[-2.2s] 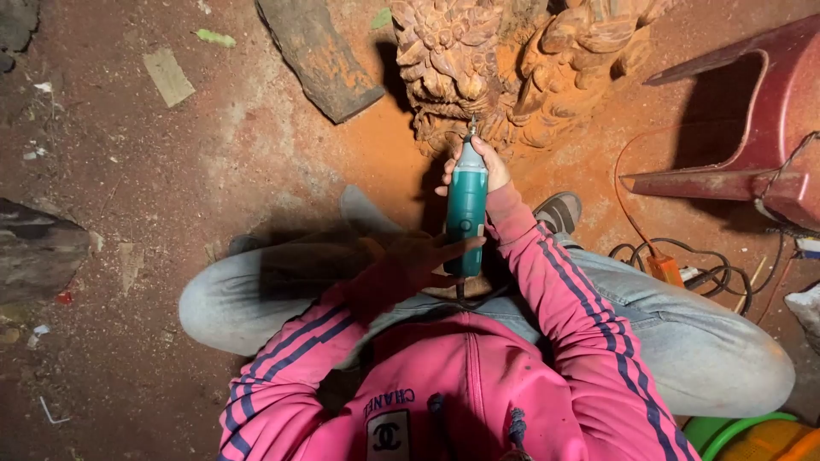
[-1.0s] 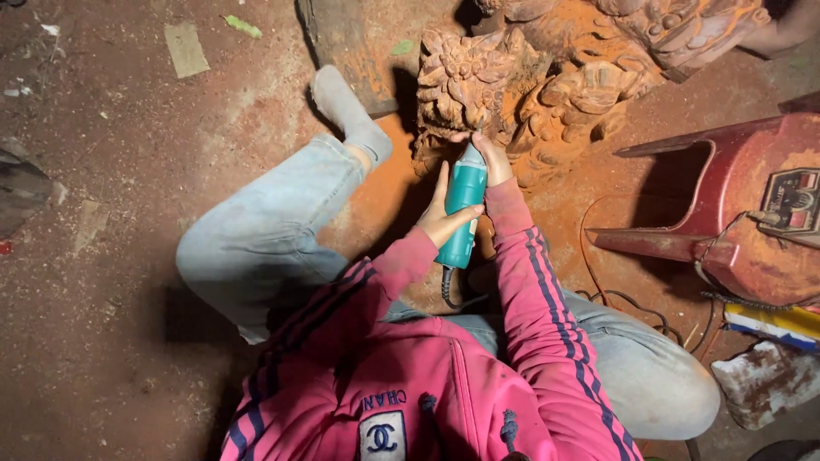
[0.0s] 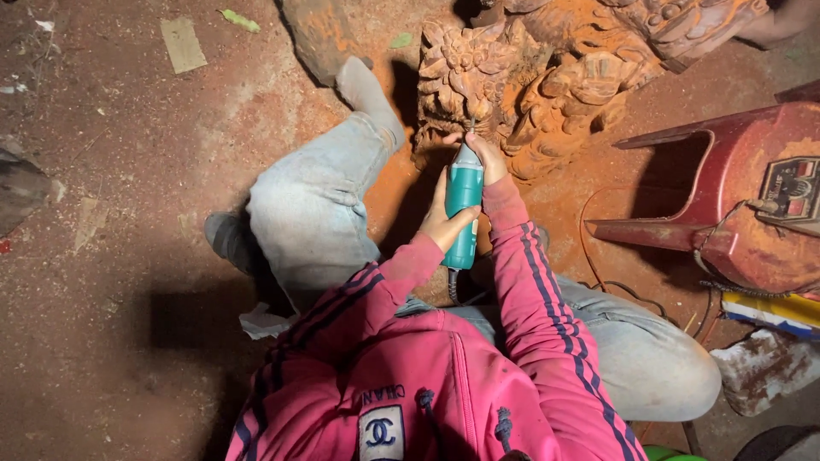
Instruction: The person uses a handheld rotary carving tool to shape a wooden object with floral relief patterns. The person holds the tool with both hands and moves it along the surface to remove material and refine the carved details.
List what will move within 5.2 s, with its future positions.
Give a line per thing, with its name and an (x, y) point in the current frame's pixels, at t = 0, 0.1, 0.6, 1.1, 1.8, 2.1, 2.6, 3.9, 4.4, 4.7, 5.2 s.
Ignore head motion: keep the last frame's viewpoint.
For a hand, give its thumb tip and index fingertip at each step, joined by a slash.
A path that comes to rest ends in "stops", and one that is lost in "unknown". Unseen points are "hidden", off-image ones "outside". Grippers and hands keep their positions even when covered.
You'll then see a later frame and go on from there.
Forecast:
teal rotary carving tool: (464, 202) (464, 199) (479, 194) (481, 189) (479, 189) (474, 192) (469, 188) (468, 185) (471, 188) (473, 193) (466, 186)
left hand: (485, 199)/(450, 160) (486, 196)/(452, 158) (503, 201)/(465, 158) (512, 196)/(473, 157) (505, 197)/(469, 157) (499, 195)/(466, 153) (491, 196)/(461, 150) (490, 191)/(459, 147) (495, 194)/(462, 154) (495, 201)/(463, 160) (488, 195)/(460, 150)
right hand: (468, 134)/(450, 139) (464, 132)/(453, 140) (487, 131)/(460, 136) (487, 125)/(463, 131) (485, 121)/(467, 136) (486, 127)/(463, 135) (482, 121)/(463, 129) (469, 115)/(463, 136) (469, 118)/(461, 135) (481, 126)/(463, 137) (467, 116)/(458, 138)

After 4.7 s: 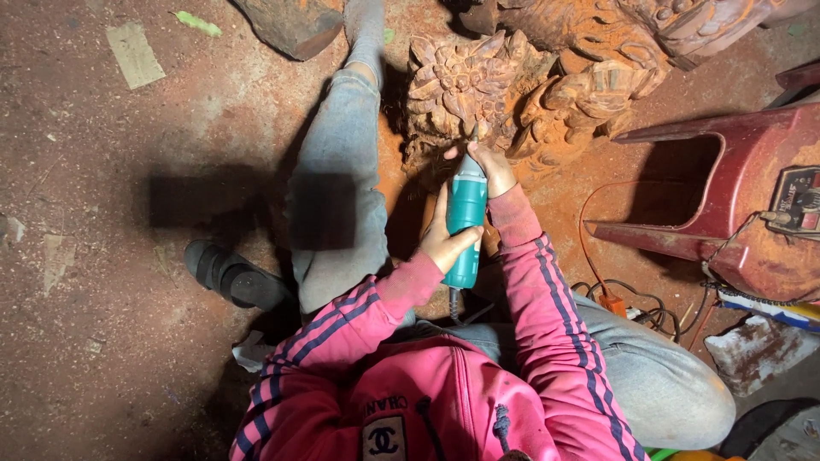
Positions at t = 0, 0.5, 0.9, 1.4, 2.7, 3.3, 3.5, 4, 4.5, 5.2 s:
teal rotary carving tool: (466, 214) (458, 208) (452, 206) (444, 212) (446, 210) (447, 210) (447, 210) (450, 208) (442, 205) (428, 184)
left hand: (490, 224)/(453, 177) (482, 218)/(450, 167) (468, 213)/(441, 166) (465, 228)/(433, 182) (469, 223)/(438, 185) (467, 220)/(438, 181) (468, 223)/(441, 185) (477, 225)/(444, 179) (461, 227)/(437, 176) (430, 212)/(423, 158)
right hand: (472, 144)/(453, 154) (457, 135)/(448, 156) (464, 135)/(447, 152) (450, 146)/(443, 159) (446, 148)/(458, 173) (449, 147)/(460, 173) (445, 147)/(457, 173) (460, 145)/(462, 171) (458, 154)/(459, 178) (451, 150)/(452, 166)

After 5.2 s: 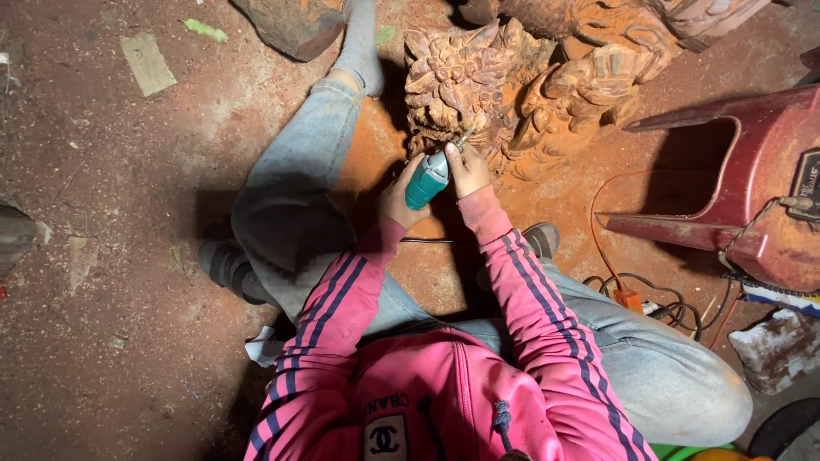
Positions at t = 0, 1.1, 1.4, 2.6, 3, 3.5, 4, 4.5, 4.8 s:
teal rotary carving tool: (427, 181) (412, 175) (438, 195) (461, 208) (460, 208) (458, 206) (462, 204) stops
left hand: (430, 209)/(421, 155) (407, 194)/(410, 144) (454, 216)/(436, 181) (489, 222)/(471, 199) (484, 224)/(469, 200) (480, 224)/(466, 199) (479, 224)/(465, 199) (483, 225)/(466, 202) (486, 222)/(467, 202)
right hand: (448, 145)/(449, 162) (440, 149)/(434, 141) (442, 157)/(448, 156) (445, 152)/(462, 165) (447, 146)/(460, 167) (453, 143)/(465, 167) (466, 140)/(478, 165) stops

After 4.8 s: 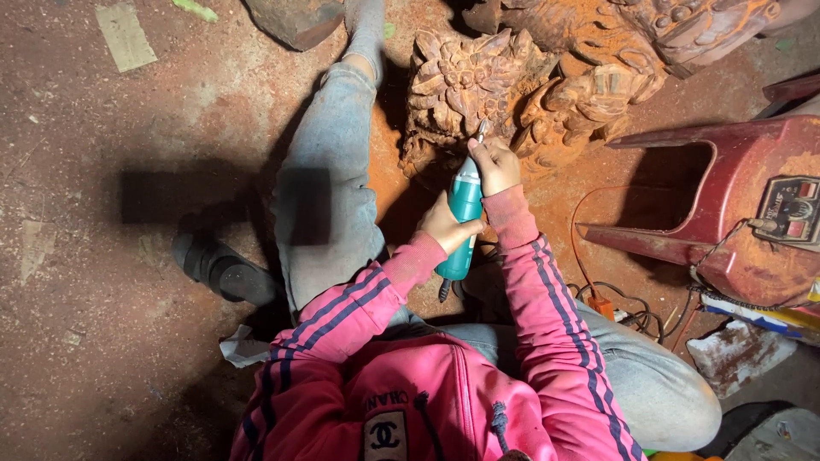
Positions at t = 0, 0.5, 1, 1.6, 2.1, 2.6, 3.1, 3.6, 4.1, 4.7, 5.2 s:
teal rotary carving tool: (464, 211) (464, 211) (460, 205) (462, 206) (461, 206) (460, 206) (460, 213) (448, 211) (446, 209) (444, 208) (441, 202)
left hand: (485, 227)/(465, 205) (484, 228)/(463, 204) (480, 222)/(447, 192) (493, 213)/(451, 187) (495, 212)/(450, 188) (491, 211)/(449, 190) (492, 220)/(454, 196) (473, 209)/(437, 173) (474, 206)/(440, 171) (471, 204)/(435, 171) (468, 196)/(433, 163)
right hand: (467, 141)/(476, 169) (470, 142)/(476, 168) (473, 135)/(472, 164) (475, 132)/(470, 156) (469, 135)/(467, 158) (467, 135)/(468, 156) (467, 143)/(468, 169) (446, 144)/(458, 171) (445, 143)/(458, 170) (437, 142)/(438, 163) (445, 127)/(440, 151)

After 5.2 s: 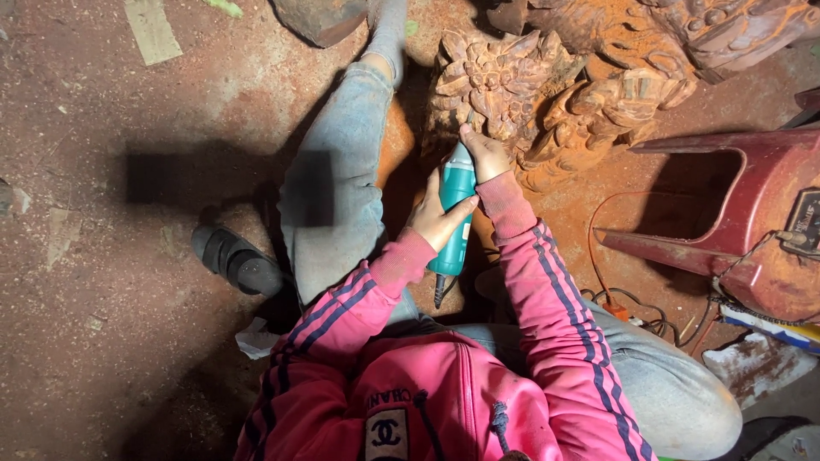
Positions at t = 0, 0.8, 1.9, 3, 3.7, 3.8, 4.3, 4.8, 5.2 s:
teal rotary carving tool: (455, 201) (454, 208) (442, 210) (434, 213) (436, 193) (438, 194) stops
left hand: (483, 196)/(449, 161) (481, 203)/(447, 170) (465, 208)/(436, 169) (455, 227)/(429, 179) (459, 203)/(435, 143) (462, 204)/(439, 144) (462, 202)/(435, 152) (458, 211)/(439, 157) (460, 210)/(438, 159)
right hand: (462, 125)/(456, 150) (461, 135)/(453, 159) (455, 146)/(447, 166) (443, 158)/(439, 174) (458, 128)/(454, 161) (459, 129)/(454, 159) (452, 129)/(448, 158) (455, 135)/(452, 166) (455, 138)/(455, 166)

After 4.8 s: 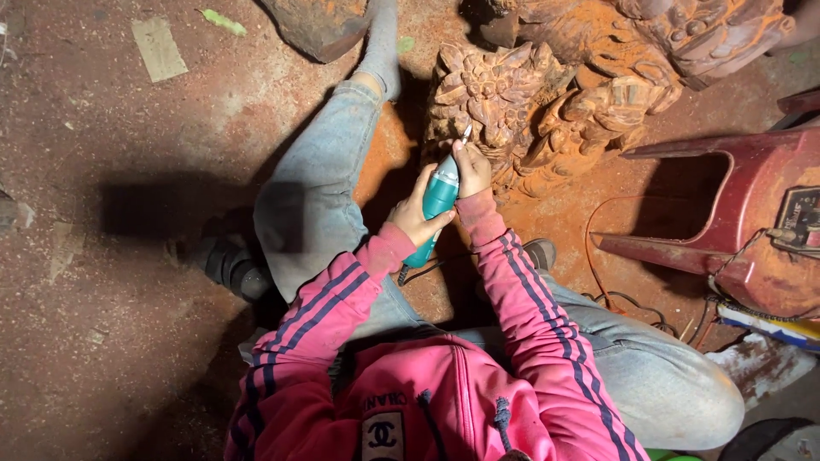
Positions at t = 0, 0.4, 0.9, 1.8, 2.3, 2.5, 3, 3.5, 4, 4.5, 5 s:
teal rotary carving tool: (437, 202) (440, 205) (442, 207) (443, 201) (436, 203) (433, 202) (418, 181) stops
left hand: (459, 215)/(440, 165) (460, 214)/(438, 166) (463, 213)/(437, 168) (463, 207)/(436, 162) (457, 213)/(435, 163) (453, 216)/(435, 165) (417, 207)/(427, 152) (426, 202)/(431, 149) (426, 201)/(431, 148) (428, 203)/(430, 148) (434, 205)/(429, 150)

